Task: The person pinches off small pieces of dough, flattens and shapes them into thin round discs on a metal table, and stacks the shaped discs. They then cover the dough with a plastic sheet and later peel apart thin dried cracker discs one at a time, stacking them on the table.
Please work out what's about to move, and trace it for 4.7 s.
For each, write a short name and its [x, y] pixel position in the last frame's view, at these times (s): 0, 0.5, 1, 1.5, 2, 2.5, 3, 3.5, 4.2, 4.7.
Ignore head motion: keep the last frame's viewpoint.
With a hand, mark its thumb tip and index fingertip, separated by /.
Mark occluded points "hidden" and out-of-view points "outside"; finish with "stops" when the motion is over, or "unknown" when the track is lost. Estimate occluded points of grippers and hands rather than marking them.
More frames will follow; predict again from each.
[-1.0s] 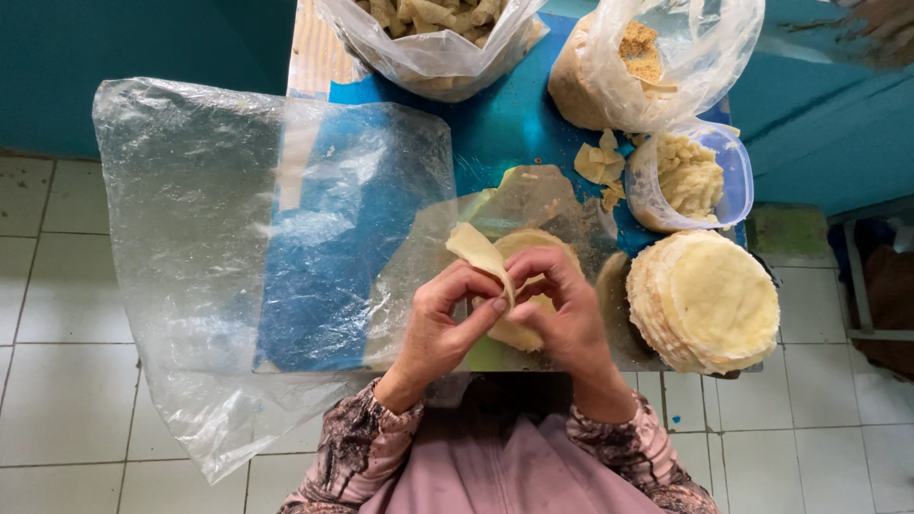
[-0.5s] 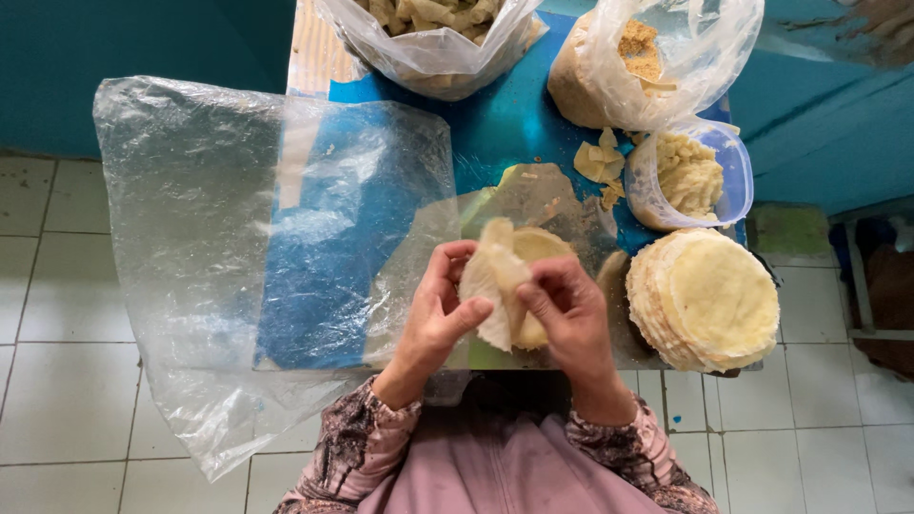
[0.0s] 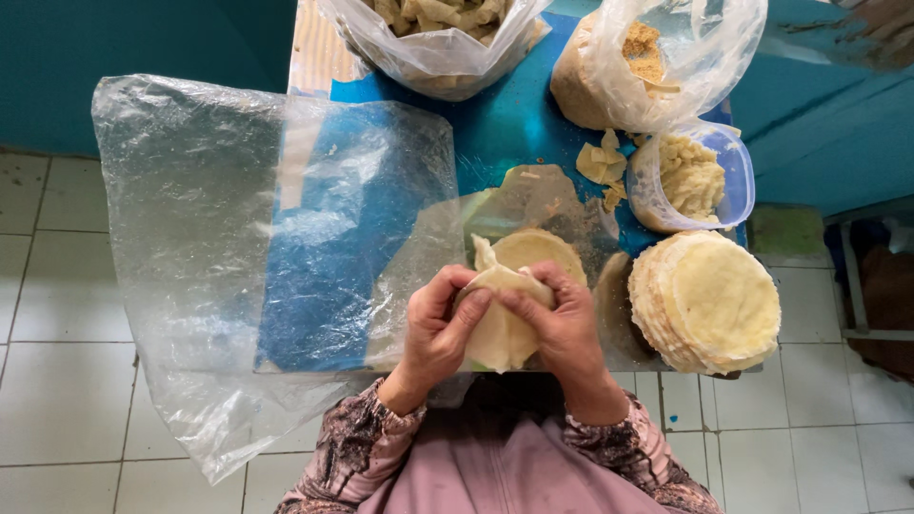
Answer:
thin round pastry sheets: [496, 311] [459, 285] [410, 283] [415, 289] [416, 287] [431, 282] [504, 283] [495, 286] [498, 285] [496, 295]
single thin round pastry sheet: [517, 307] [567, 252] [512, 261] [502, 273] [538, 279] stops
left hand: [485, 296]/[487, 291] [408, 275]/[413, 274] [392, 279]/[395, 278] [399, 282]/[400, 281] [401, 281]/[403, 279] [422, 283]/[423, 277] [495, 313]/[505, 279] [495, 310]/[501, 309] [520, 322]/[515, 308] [499, 310]/[505, 308]
right hand: [506, 296]/[514, 277] [624, 246]/[629, 236] [584, 260]/[585, 239] [567, 266]/[569, 254] [553, 288]/[569, 262] [509, 324]/[513, 317] [503, 341]/[526, 315] [507, 339]/[522, 320] [555, 297]/[550, 282] [517, 321]/[526, 307]

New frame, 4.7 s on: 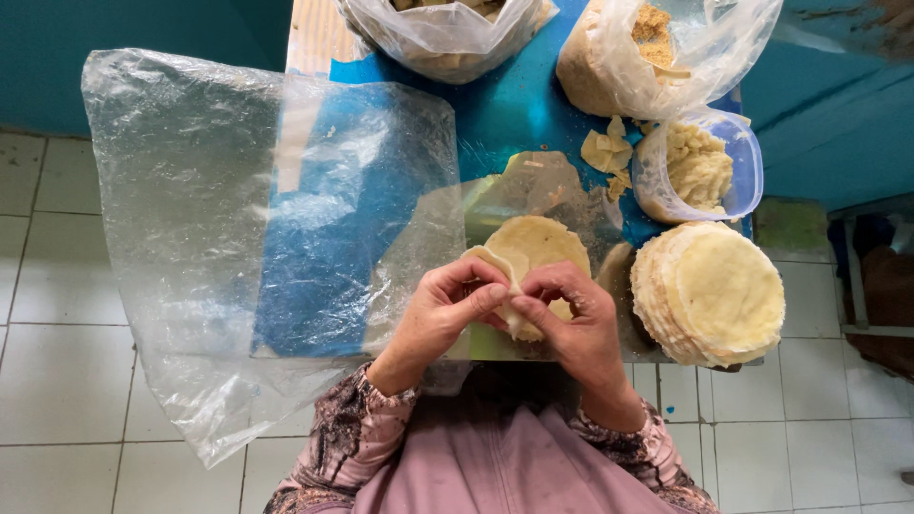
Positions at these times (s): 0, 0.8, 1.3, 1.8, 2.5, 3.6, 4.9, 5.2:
thin round pastry sheets: [496, 276] [517, 274] [545, 284] [525, 268] [505, 265] [513, 289] [548, 290] [554, 277]
left hand: [498, 290]/[503, 289] [499, 281]/[480, 245] [503, 299]/[520, 284] [481, 287]/[489, 253] [495, 286]/[503, 245] [493, 292]/[504, 292] [518, 326]/[532, 291] [503, 300]/[524, 275]
right hand: [516, 303]/[525, 288] [561, 295]/[557, 282] [589, 237]/[586, 233] [612, 242]/[598, 225] [513, 325]/[531, 299] [549, 289]/[556, 258] [585, 259]/[591, 249] [606, 236]/[613, 229]

